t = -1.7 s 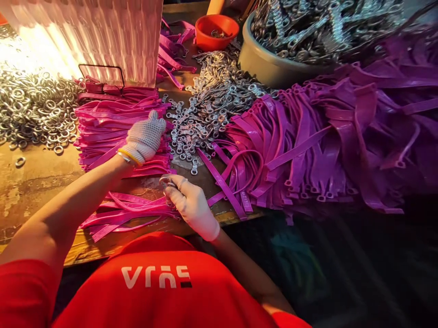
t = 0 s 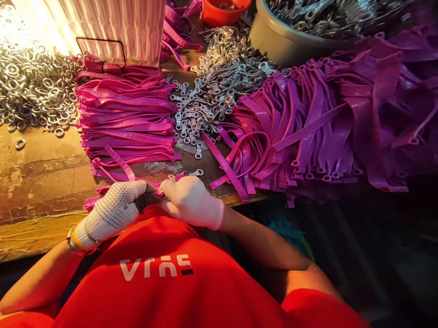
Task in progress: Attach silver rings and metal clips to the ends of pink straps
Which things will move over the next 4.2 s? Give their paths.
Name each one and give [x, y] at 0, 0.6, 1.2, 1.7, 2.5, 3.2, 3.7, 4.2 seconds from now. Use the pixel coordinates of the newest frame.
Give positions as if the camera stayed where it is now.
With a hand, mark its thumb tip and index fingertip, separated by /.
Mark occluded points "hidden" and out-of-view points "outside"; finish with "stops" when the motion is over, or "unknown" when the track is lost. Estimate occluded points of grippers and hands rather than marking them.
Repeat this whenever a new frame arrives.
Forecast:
pink strap: [127, 170] [144, 186] hidden hidden hidden hidden hidden hidden
silver metal clip: hidden hidden hidden hidden [160, 193] [176, 168] [180, 167] [193, 170]
silver ring: hidden hidden hidden hidden [160, 196] [177, 166] [178, 164] [191, 169]
left hand: [144, 202]/[155, 203] [136, 184]/[142, 179] [153, 178]/[155, 175] [153, 182]/[160, 187] [160, 187]/[155, 203] [167, 160]/[167, 164] [165, 152]/[165, 147] [158, 157]/[163, 150]
right hand: [158, 199]/[165, 193] [163, 201]/[172, 191] [194, 160]/[193, 160] [157, 191]/[141, 181] [164, 191]/[152, 188] [176, 172]/[174, 176] [180, 168]/[174, 160] [192, 170]/[186, 165]

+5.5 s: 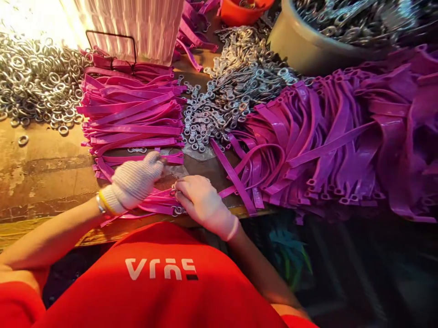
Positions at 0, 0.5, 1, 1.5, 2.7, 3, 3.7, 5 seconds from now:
pink strap: [127, 160] [126, 160] [116, 172] [121, 175] [113, 174] [119, 179] [132, 189] [135, 195]
silver metal clip: [177, 188] [193, 179] hidden hidden [162, 183] [164, 194] hidden hidden
silver ring: [174, 187] [190, 177] hidden hidden [158, 180] [160, 195] hidden hidden
left hand: [159, 170]/[162, 163] [177, 168]/[175, 161] [155, 185]/[148, 200] [153, 197]/[151, 205] [154, 187]/[151, 196] [152, 198]/[153, 204] [99, 187]/[109, 181] [113, 196]/[115, 178]
right hand: [177, 191]/[176, 193] [193, 182]/[186, 173] [163, 189]/[157, 184] [168, 193]/[163, 192] [164, 188]/[155, 175] [164, 196]/[165, 189] [161, 190]/[169, 183] [137, 160]/[134, 156]

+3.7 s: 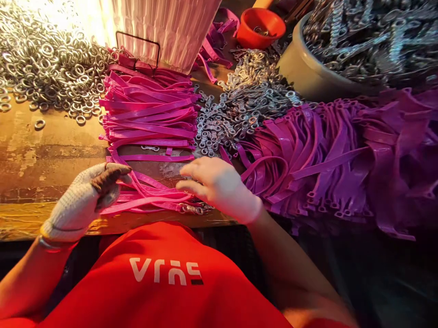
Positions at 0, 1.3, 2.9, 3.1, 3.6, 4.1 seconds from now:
pink strap: [152, 158] [152, 158] [142, 163] [140, 161] [134, 168] [138, 170]
silver metal clip: [150, 148] [144, 152] [228, 182] [220, 182] hidden hidden
silver ring: hidden hidden [230, 178] [218, 180] hidden hidden
left hand: [119, 174]/[127, 170] [128, 186]/[130, 169] [180, 175]/[185, 174] [179, 172]/[180, 172] [175, 177]/[164, 191] [165, 195]/[162, 197]
right hand: [174, 185]/[180, 180] [149, 156]/[146, 152] [232, 184]/[217, 172] [221, 182]/[212, 173] [182, 180]/[175, 180] [176, 184]/[171, 181]

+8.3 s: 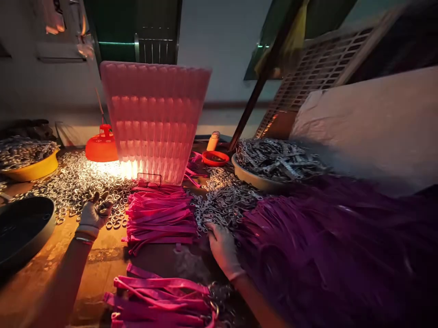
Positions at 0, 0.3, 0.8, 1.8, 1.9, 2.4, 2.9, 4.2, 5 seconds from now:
silver metal clip: hidden [197, 247] [194, 262] [186, 301] [187, 300] [196, 285] [191, 295] [210, 258] hidden
silver ring: hidden hidden hidden hidden hidden [193, 283] [188, 292] [207, 254] hidden
handful of silver rings: [102, 206] [147, 254] [176, 299] [169, 325] [169, 325] outside outside hidden hidden
left hand: [105, 199]/[108, 195] [150, 237]/[154, 232] [183, 280]/[184, 284] [173, 288]/[179, 299] [176, 294]/[180, 299] [172, 295]/[179, 299] [187, 305]/[184, 312] unknown
right hand: [210, 230]/[205, 225] [195, 245]/[189, 238] [170, 282]/[160, 276] [182, 301]/[171, 285] [183, 303]/[172, 286] [188, 288]/[183, 274] [188, 299]/[181, 277] [208, 261]/[202, 252] [177, 294]/[173, 284]

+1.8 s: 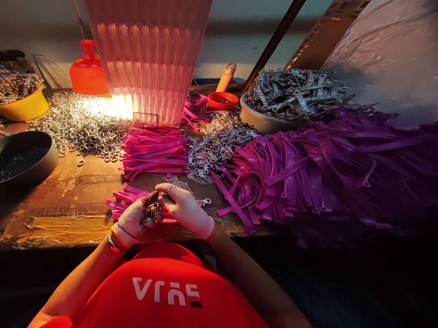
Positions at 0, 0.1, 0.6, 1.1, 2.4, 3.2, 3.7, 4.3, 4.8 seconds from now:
pink strap: hidden hidden hidden hidden hidden [146, 182] [146, 191] [148, 196] hidden
silver metal clip: [165, 199] [165, 198] [174, 190] [170, 197] [191, 178] hidden hidden hidden hidden
silver ring: hidden hidden [172, 189] [168, 195] [189, 176] hidden hidden hidden hidden
handful of silver rings: [152, 213] [152, 213] [151, 216] [155, 220] hidden hidden hidden hidden [142, 198]
left hand: [157, 194]/[161, 200] [159, 197]/[162, 200] [156, 199]/[161, 202] [166, 201]/[164, 207] unknown
right hand: [162, 198]/[154, 191] [162, 199]/[155, 191] [167, 191]/[165, 185] [167, 198]/[163, 187] [189, 180]/[185, 175] [160, 199]/[158, 195] [160, 211]/[157, 202] [160, 206]/[170, 202] [199, 178]/[200, 174]

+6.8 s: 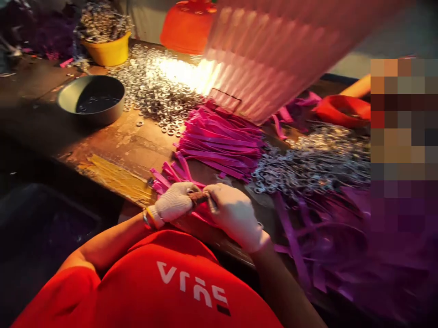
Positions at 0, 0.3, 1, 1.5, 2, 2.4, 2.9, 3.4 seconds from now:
pink strap: hidden hidden hidden [208, 151] [198, 160] [199, 160] [197, 166] [224, 171]
handful of silver rings: hidden [191, 212] [200, 175] [203, 176] [206, 178] [202, 171] [196, 163] [190, 155]
left hand: [209, 194]/[197, 203] [202, 198]/[196, 206] [219, 166]/[218, 168] [240, 176]/[245, 174] [226, 171]/[218, 178] [218, 180]/[216, 183] [213, 186]/[206, 191] [209, 158]/[206, 161]
right hand: [206, 195]/[201, 196] [201, 202]/[201, 208] [235, 174]/[230, 178] [244, 176]/[234, 178] [224, 178]/[218, 178] [225, 179]/[221, 180] [211, 191]/[214, 190] [246, 191]/[248, 195]

